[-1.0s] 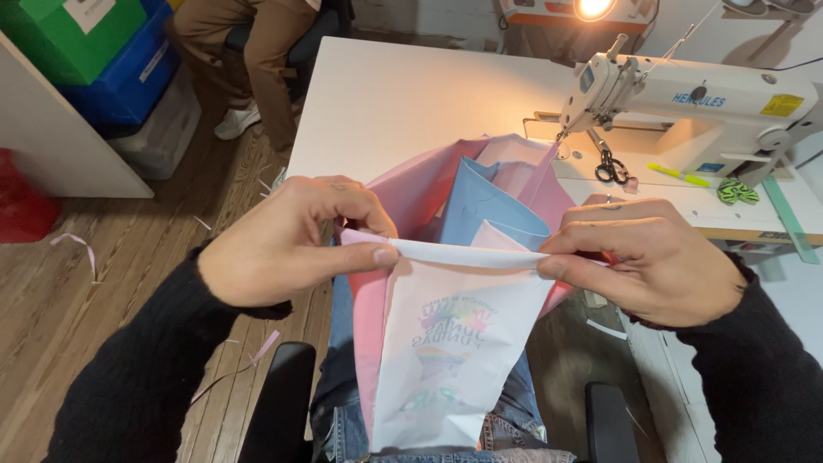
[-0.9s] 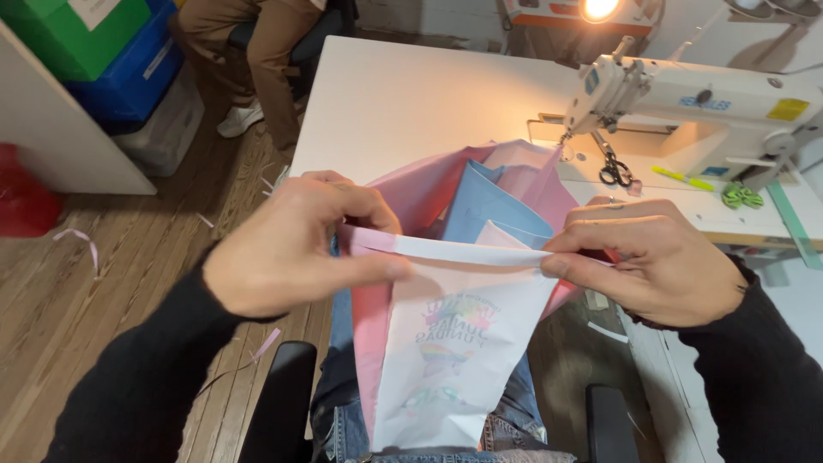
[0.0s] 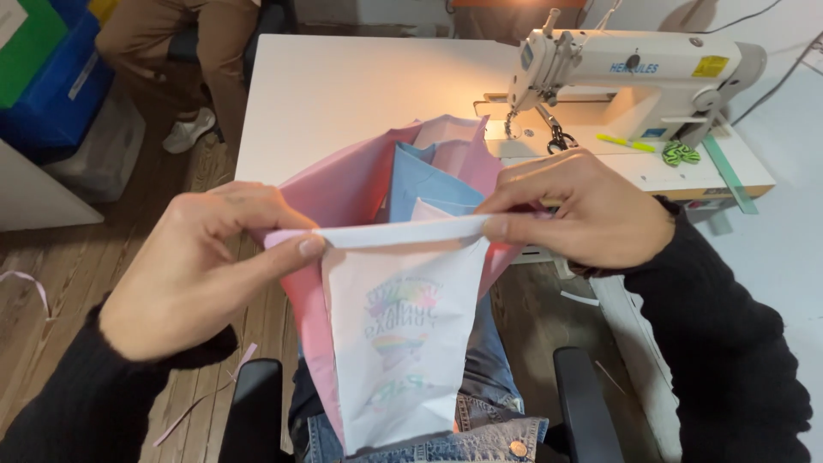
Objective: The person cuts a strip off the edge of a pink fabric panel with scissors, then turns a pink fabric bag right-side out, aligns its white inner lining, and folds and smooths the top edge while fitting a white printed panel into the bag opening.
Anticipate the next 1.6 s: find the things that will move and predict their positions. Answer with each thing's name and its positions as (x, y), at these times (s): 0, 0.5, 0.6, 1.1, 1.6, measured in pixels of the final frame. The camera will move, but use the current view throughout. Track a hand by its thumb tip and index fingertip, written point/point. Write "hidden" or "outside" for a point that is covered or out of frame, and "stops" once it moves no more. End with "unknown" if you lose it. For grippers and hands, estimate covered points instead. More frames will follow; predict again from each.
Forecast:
pink fabric bag with white printed panel: (396, 264) (403, 265) (401, 263) (437, 271) (428, 288)
left hand: (312, 254)/(318, 250) (313, 255)/(324, 256) (312, 254)/(324, 258) (362, 203)/(398, 218) (362, 197)/(372, 201)
right hand: (491, 235)/(480, 229) (499, 246)/(491, 242) (500, 249)/(498, 245) (561, 250)/(543, 240) (585, 253)/(585, 246)

